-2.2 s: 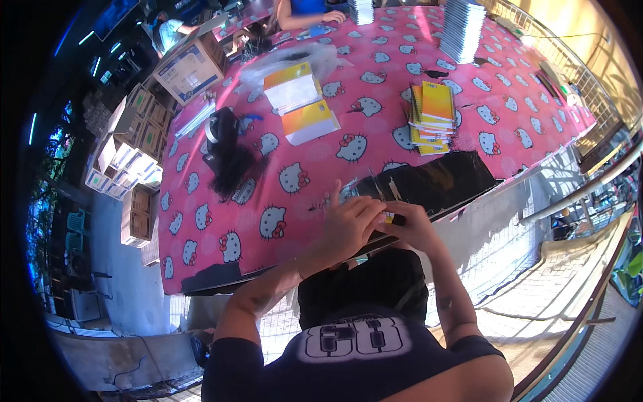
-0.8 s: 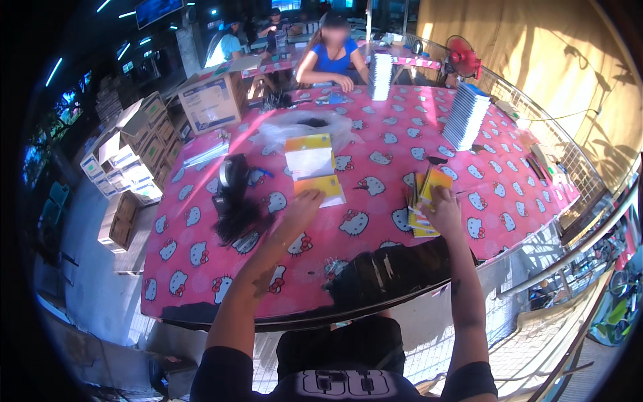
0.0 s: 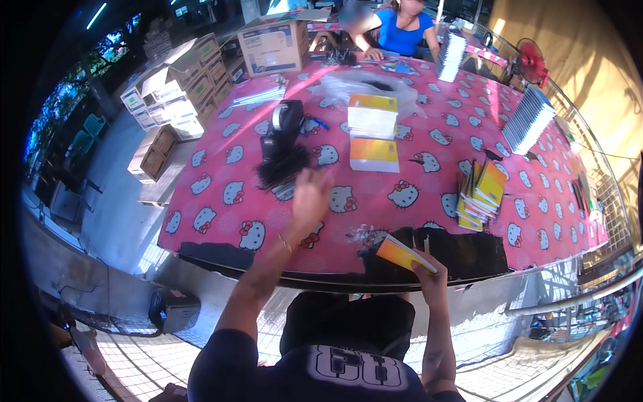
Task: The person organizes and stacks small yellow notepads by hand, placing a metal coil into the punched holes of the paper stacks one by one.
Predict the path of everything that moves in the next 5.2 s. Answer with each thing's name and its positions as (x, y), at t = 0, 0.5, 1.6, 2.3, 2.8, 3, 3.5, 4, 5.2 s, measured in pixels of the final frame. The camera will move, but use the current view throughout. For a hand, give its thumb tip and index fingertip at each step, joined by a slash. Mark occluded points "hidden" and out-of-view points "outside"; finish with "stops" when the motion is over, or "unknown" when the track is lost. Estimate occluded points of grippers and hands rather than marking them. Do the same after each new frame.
small yellow notepad: (406, 255) (399, 253) (397, 261) (409, 265) (408, 263) (405, 262) (405, 261) (404, 263) (486, 179)
black metal coil: (323, 178) (358, 231) (364, 233) (377, 230) (385, 239) hidden hidden hidden hidden
left hand: (330, 184)/(323, 173) (362, 232)/(364, 221) (380, 255)/(387, 239) (398, 272)/(400, 231) (404, 286)/(408, 242) (412, 269)/(413, 226) (412, 275)/(412, 234) (404, 261)/(408, 255) (371, 170)/(378, 159)
right hand: (413, 263)/(413, 252) (405, 261)/(404, 250) (403, 267)/(403, 257) (410, 266)/(410, 253) (405, 263)/(399, 252) (399, 262)/(396, 251) (391, 267)/(391, 257) (420, 267)/(418, 257) (497, 186)/(508, 180)

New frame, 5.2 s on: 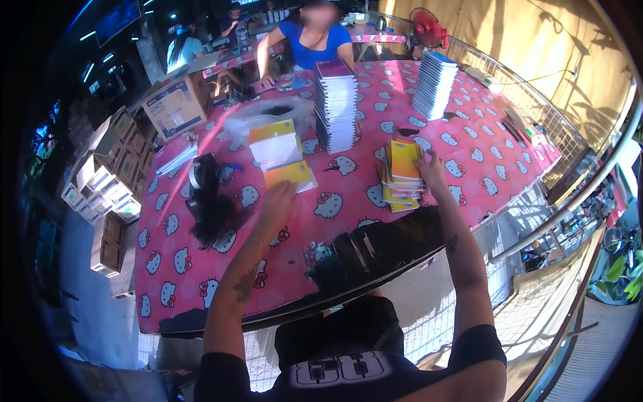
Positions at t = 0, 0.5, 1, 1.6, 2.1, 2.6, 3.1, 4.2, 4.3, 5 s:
small yellow notepad: (288, 176) (342, 237) (345, 261) (341, 261) (341, 262) (341, 262) (342, 269) (345, 272) (346, 272) (347, 266)
black metal coil: hidden hidden (239, 215) (245, 217) (269, 251) (279, 251) (295, 259) (322, 257) (329, 257) hidden
left hand: (293, 195)/(295, 183) (327, 242)/(333, 225) (248, 218)/(241, 205) (257, 226)/(255, 216) (293, 252)/(292, 241) (302, 261)/(302, 251) (316, 265)/(316, 252) (332, 279)/(311, 245) (337, 293)/(320, 261) (348, 288)/(335, 252)
right hand: (418, 161)/(428, 150) (351, 246)/(366, 218) (354, 261)/(359, 254) (351, 264)/(352, 254) (350, 266)/(346, 257) (348, 265)/(345, 258) (350, 272)/(345, 265) (348, 272)/(344, 262) stops

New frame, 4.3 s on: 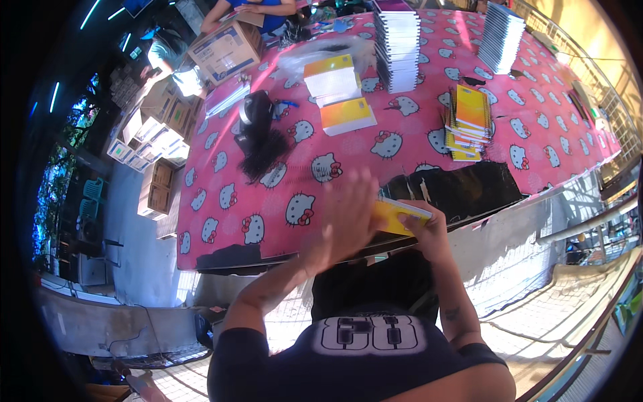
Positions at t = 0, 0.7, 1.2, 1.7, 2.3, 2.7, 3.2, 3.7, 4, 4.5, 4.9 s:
small yellow notepad: (398, 217) (400, 211) (401, 212) (405, 214) (404, 220) (414, 187) (471, 102) stops
small yellow notepad: (347, 113) (347, 113) (347, 113) (347, 113) (347, 113) (347, 113) (345, 113) (410, 214) (410, 207) (402, 203) (402, 204)
black metal coil: (382, 199) hidden hidden hidden hidden (419, 187) hidden hidden hidden hidden hidden
black metal coil: hidden hidden hidden hidden hidden hidden hidden hidden hidden (334, 172) (343, 183)
left hand: (385, 240)/(372, 201) (398, 236)/(390, 194) (410, 235)/(405, 196) (408, 211)/(408, 200) (408, 216)/(406, 207) (407, 196)/(415, 184) (341, 130)/(345, 118) (389, 211)/(406, 199) (355, 194)/(359, 176) (346, 183)/(349, 173) (361, 196)/(361, 183)
right hand: (403, 217)/(399, 205) (400, 218)/(395, 205) (398, 221)/(393, 205) (397, 221)/(395, 209) (420, 215)/(421, 214) (422, 208)/(435, 179) (452, 127)/(458, 104) (413, 216)/(420, 195) (415, 213)/(418, 207) (410, 207)/(408, 197) (410, 209)/(408, 200)

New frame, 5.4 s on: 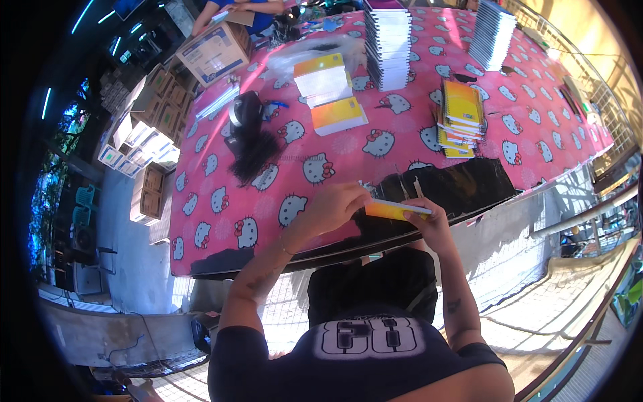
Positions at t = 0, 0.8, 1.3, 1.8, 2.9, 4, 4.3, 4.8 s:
small yellow notepad: (396, 210) (403, 211) (400, 208) (389, 209) (400, 215) (465, 103) stops
small yellow notepad: (337, 112) (337, 112) (337, 112) (337, 112) (337, 112) (343, 111) (385, 147) (394, 193)
black metal coil: (350, 191) (371, 189) (389, 196) (383, 203) hidden hidden hidden hidden
left hand: (369, 207)/(372, 192) (387, 234)/(380, 195) (398, 224)/(388, 181) (396, 249)/(391, 210) (405, 214)/(404, 207) (343, 127)/(348, 116) (367, 155)/(376, 142) (389, 194)/(399, 179)
right hand: (405, 215)/(403, 205) (405, 212)/(402, 201) (400, 214)/(396, 201) (396, 213)/(392, 201) (420, 215)/(416, 205) (483, 104)/(496, 92) (451, 380)/(488, 379) (442, 305)/(464, 279)

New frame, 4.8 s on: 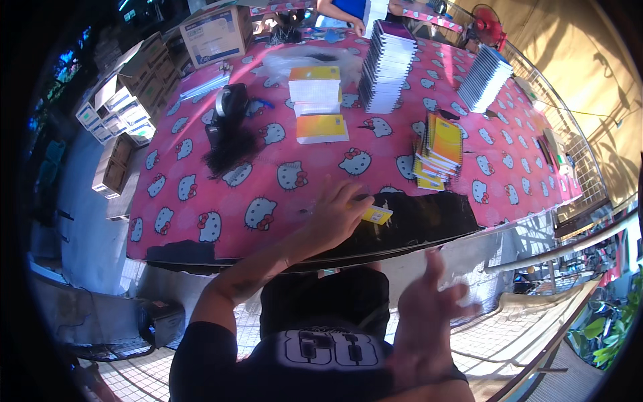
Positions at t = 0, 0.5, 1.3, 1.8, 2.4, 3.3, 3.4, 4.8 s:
small yellow notepad: (370, 212) (373, 216) (366, 221) (363, 225) (362, 225) (361, 227) (355, 228) (366, 234)
black metal coil: hidden hidden (311, 196) (322, 202) (334, 187) (372, 218) (367, 220) hidden
left hand: (364, 212)/(378, 200) (343, 204)/(353, 181) (323, 211)/(326, 202) (330, 216)/(335, 202) (350, 246)/(340, 208) (364, 245)/(365, 204) (361, 275)/(369, 242) (374, 236)/(374, 228)
right hand: (422, 322)/(445, 300) (382, 220)/(384, 210) (372, 227)/(369, 217) (371, 231)/(368, 221) (373, 228)/(371, 216) (366, 232)/(362, 218) (367, 233)/(362, 219) (385, 235)/(384, 231)

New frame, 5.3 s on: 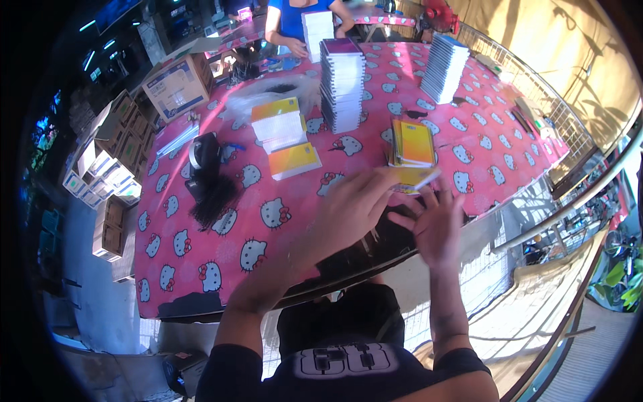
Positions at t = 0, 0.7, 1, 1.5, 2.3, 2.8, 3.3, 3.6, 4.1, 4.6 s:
small yellow notepad: (410, 179) (419, 143) stops
small yellow notepad: (292, 158) (292, 158) (292, 158) (292, 158) (292, 158) (292, 158) (294, 158) (287, 192) (320, 244) (312, 252)
short stack of unbound yellow notepads: (294, 162) (294, 162) (294, 162) (294, 162) (294, 162) (294, 162) (295, 163) (289, 196) stops
tall stack of purple spiral notebooks: (343, 85) (343, 85) (343, 85) (343, 85) (332, 90) stops
left hand: (393, 192)/(398, 178) (297, 91)/(294, 80) (268, 85)/(264, 88) (307, 112)/(304, 98) (315, 117)/(324, 119) (329, 128)/(323, 129) (284, 173)/(277, 163) (282, 217)/(278, 197) (268, 213)/(267, 204) (244, 209)/(234, 200)
right hand: (441, 202)/(432, 168) (378, 130)/(377, 115) (302, 83)/(303, 79) (377, 100)/(366, 105) (351, 105)/(337, 109) (354, 102)/(339, 103) (310, 165)/(313, 153) (310, 199)/(313, 181) (332, 247)/(332, 235) (324, 254)/(318, 245)

